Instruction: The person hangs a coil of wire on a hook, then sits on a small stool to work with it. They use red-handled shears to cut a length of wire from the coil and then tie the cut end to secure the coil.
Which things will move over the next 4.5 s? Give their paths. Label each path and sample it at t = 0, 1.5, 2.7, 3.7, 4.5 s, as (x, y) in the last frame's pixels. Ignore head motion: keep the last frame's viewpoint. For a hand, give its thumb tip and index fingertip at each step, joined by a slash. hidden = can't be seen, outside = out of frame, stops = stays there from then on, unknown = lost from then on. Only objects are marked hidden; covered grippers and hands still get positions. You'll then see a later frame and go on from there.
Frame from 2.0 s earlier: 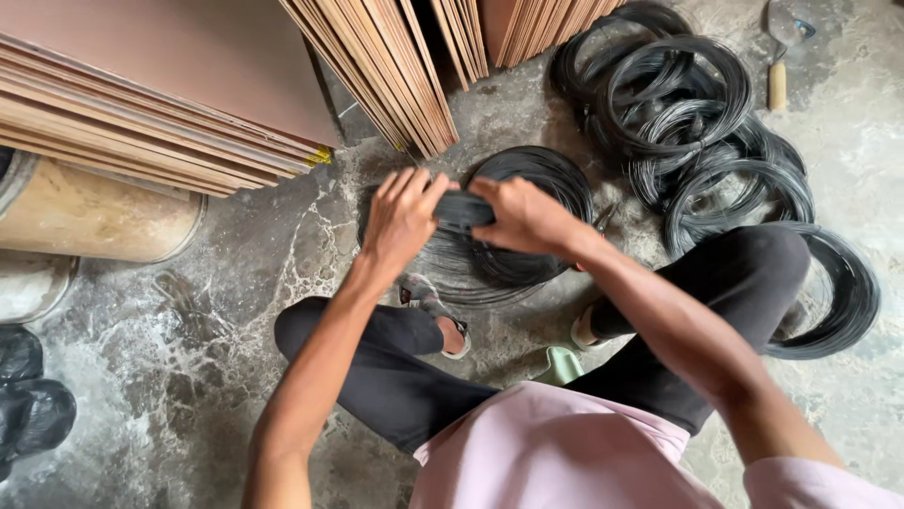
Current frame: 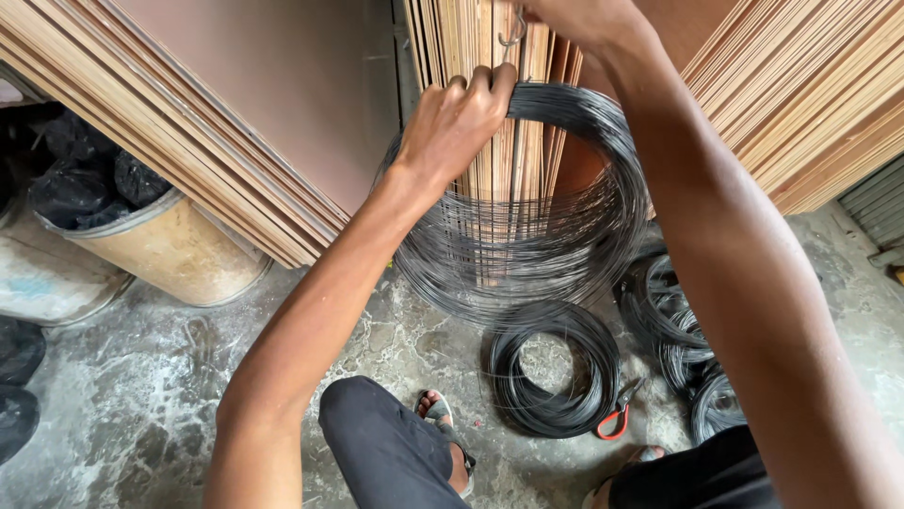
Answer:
loose coil of grey wire: (511, 202) (517, 189) (512, 188) (512, 195) (523, 173)
left hand: (474, 82)/(497, 64) (484, 65)/(500, 29) (475, 71)/(491, 48) (503, 87)/(499, 88) (507, 97)/(500, 52)
right hand: outside/(526, 10) (533, 79)/(530, 71) (542, 111)/(535, 69) (528, 122)/(539, 58) (557, 100)/(557, 47)

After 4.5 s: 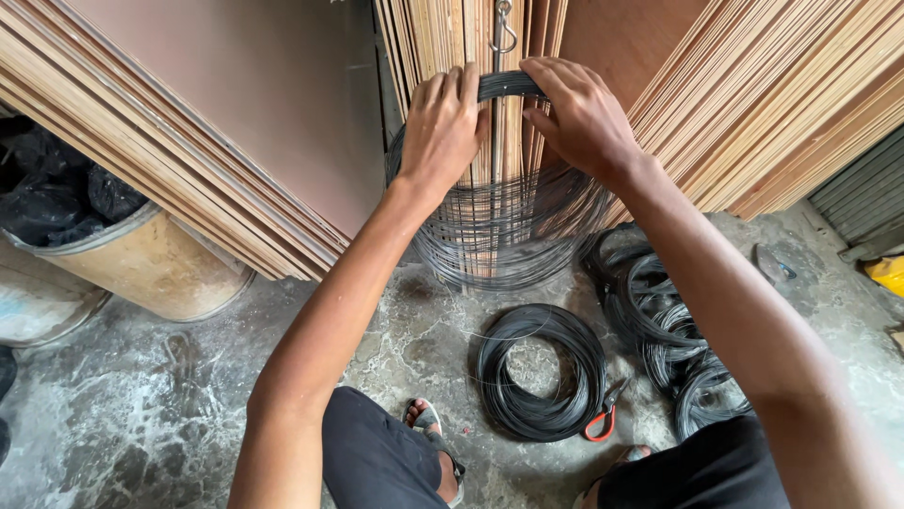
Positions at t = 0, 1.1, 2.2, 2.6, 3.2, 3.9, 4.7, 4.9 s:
loose coil of grey wire: (497, 181) (484, 171) (483, 189) (481, 182) (493, 229) (486, 235) (512, 283) (503, 302)
left hand: (480, 108)/(471, 64) (498, 119)/(462, 44) (446, 75)/(469, 52) (449, 63)/(465, 57) (472, 99)/(482, 71) (457, 146)/(476, 121) (470, 220)/(497, 196) (476, 255)/(494, 235)
right hand: (528, 110)/(524, 59) (530, 120)/(551, 45) (519, 33)/outside outside outside outside (553, 210)/(528, 183) (540, 280)/(539, 241)

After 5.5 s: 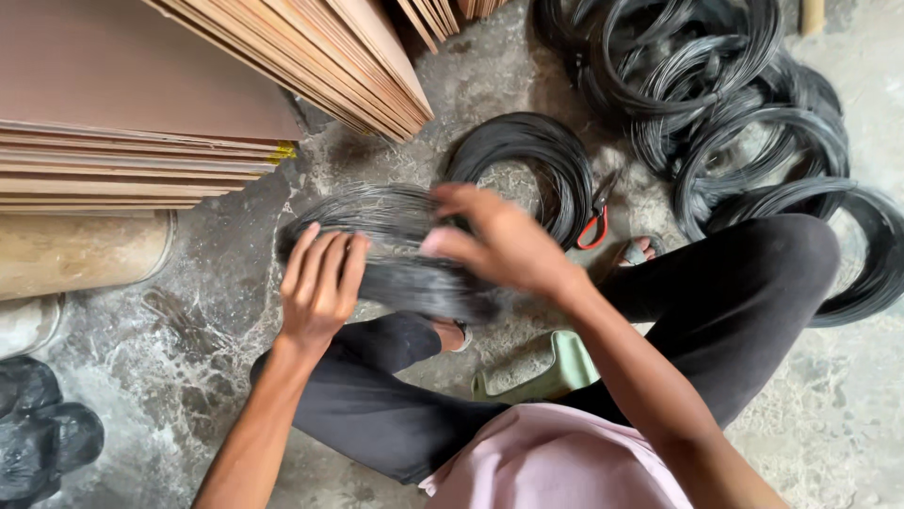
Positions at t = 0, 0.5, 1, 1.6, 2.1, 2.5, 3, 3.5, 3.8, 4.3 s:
loose coil of grey wire: (388, 254) (368, 258) (398, 252) (392, 266) (396, 306) (421, 303) (423, 268) (415, 264) (417, 257) (421, 251)
left hand: (368, 243)/(362, 238) (328, 288)/(321, 275) (368, 268)/(367, 265) (366, 274)/(368, 276) (379, 300)/(382, 303) (403, 297)/(397, 290) (402, 276)/(405, 269) (384, 275)/(392, 271) (400, 271)/(406, 267) (404, 268)/(413, 264)
right hand: (428, 249)/(436, 196) (490, 219)/(522, 189) (530, 194)/(547, 165) (522, 191)/(524, 193) (479, 230)/(477, 228) (419, 292)/(417, 287) (509, 211)/(546, 163) (533, 185)/(538, 180) (548, 192)/(549, 161) (534, 192)/(543, 186)

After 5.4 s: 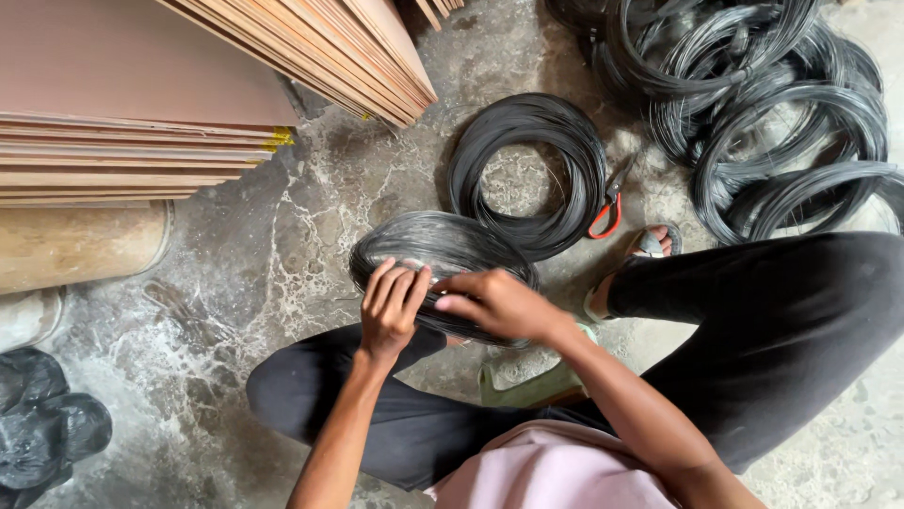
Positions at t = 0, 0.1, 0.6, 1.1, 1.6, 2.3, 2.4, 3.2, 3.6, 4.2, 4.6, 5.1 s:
loose coil of grey wire: (444, 276) (441, 278) (405, 289) (428, 269) (430, 263) (445, 275) (450, 277) (439, 282) (424, 294) (439, 275) (441, 272) (430, 272)
left hand: (424, 282)/(428, 269) (419, 282)/(425, 270) (389, 294)/(393, 285) (403, 280)/(415, 275) (408, 274)/(422, 268) (427, 283)/(440, 265) (427, 282)/(443, 259) (419, 293)/(429, 289) (394, 301)/(403, 302) (414, 286)/(424, 284) (419, 284)/(431, 280) (406, 281)/(422, 278)
right hand: (436, 303)/(434, 301) (476, 245)/(500, 209) (558, 202)/(561, 203) (562, 188)/(575, 179) (561, 185)/(562, 188) (448, 288)/(445, 281) (446, 295)/(441, 291) (530, 208)/(570, 185) (563, 218)/(576, 215) (585, 196)/(587, 189) (577, 197)/(588, 193) (579, 202)/(591, 200)

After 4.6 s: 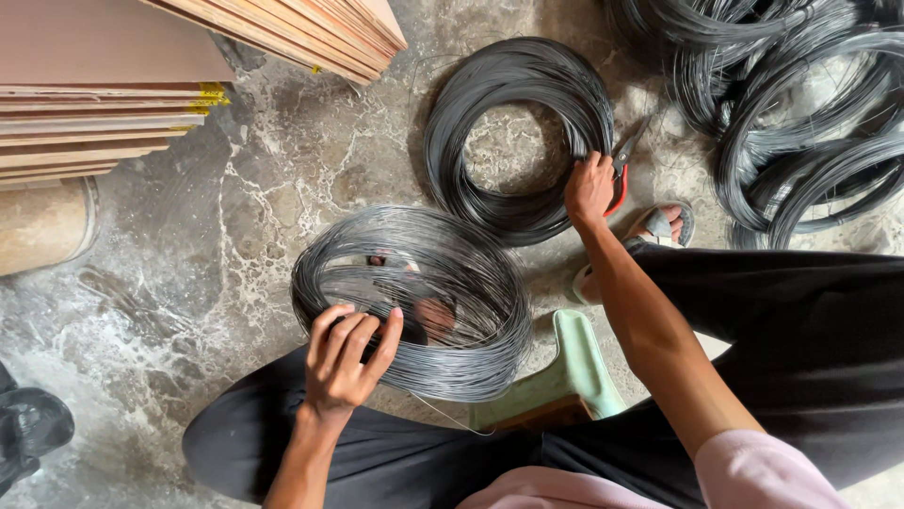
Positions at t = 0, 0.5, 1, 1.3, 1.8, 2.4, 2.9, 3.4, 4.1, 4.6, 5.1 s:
loose coil of grey wire: (411, 303) (396, 306) (422, 295) (430, 288) (415, 279) (386, 297) (391, 323) (406, 284) (418, 250) (427, 245) (428, 268)
left hand: (381, 321)/(397, 316) (362, 323)/(385, 314) (388, 309)/(409, 301) (400, 307)/(419, 299) (394, 297)/(412, 286) (370, 309)/(366, 308) (371, 329)/(369, 331) (393, 292)/(387, 286) (419, 264)/(426, 264) (435, 266)/(439, 261) (419, 278)/(416, 273)
right hand: (578, 164)/(590, 159) (581, 172)/(595, 170) (597, 157)/(597, 157) (599, 156)/(600, 152) (510, 159)/(517, 150) (494, 199)/(558, 127) (522, 166)/(526, 158) (429, 324)/(415, 311) (533, 148)/(549, 110) (502, 172)/(500, 168) (425, 279)/(412, 259)

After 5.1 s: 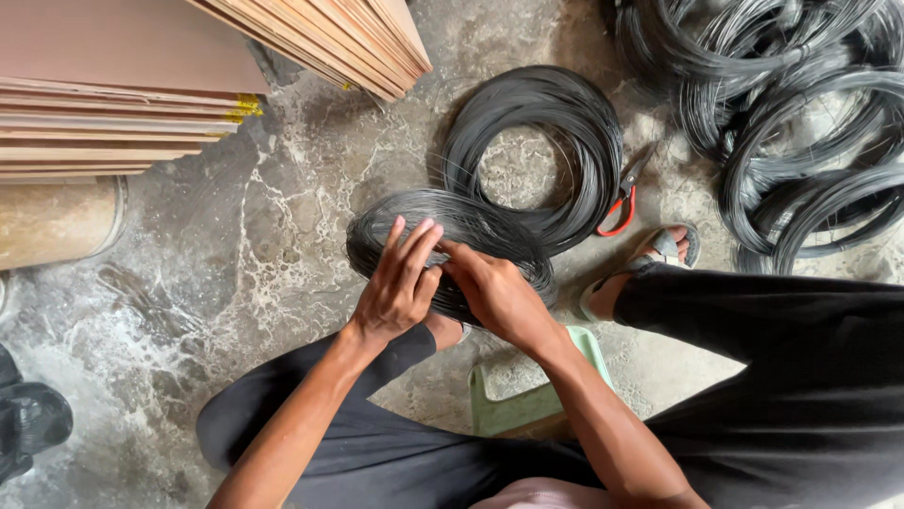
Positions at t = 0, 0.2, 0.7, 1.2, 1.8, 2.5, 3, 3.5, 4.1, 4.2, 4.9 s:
loose coil of grey wire: (449, 257) (454, 260) (436, 250) (438, 237) (442, 257) (449, 275) (435, 256) (442, 254) (437, 265) stops
left hand: (442, 263)/(438, 260) (435, 268)/(454, 243) (436, 270)/(445, 267) (427, 254)/(437, 251) (437, 266)/(457, 257) (442, 282)/(446, 282) (425, 276)/(436, 275) (433, 274)/(439, 272) (426, 276)/(436, 269) (420, 271)/(436, 262) (435, 278)/(441, 277)
right hand: (445, 269)/(433, 250) (446, 287)/(437, 285) (537, 163)/(554, 132) (573, 142)/(575, 135) (483, 235)/(478, 230) (528, 188)/(582, 138) (556, 147)/(575, 130) (570, 145)/(574, 149) (451, 265)/(451, 260) (444, 293)/(436, 278) (535, 169)/(535, 168)

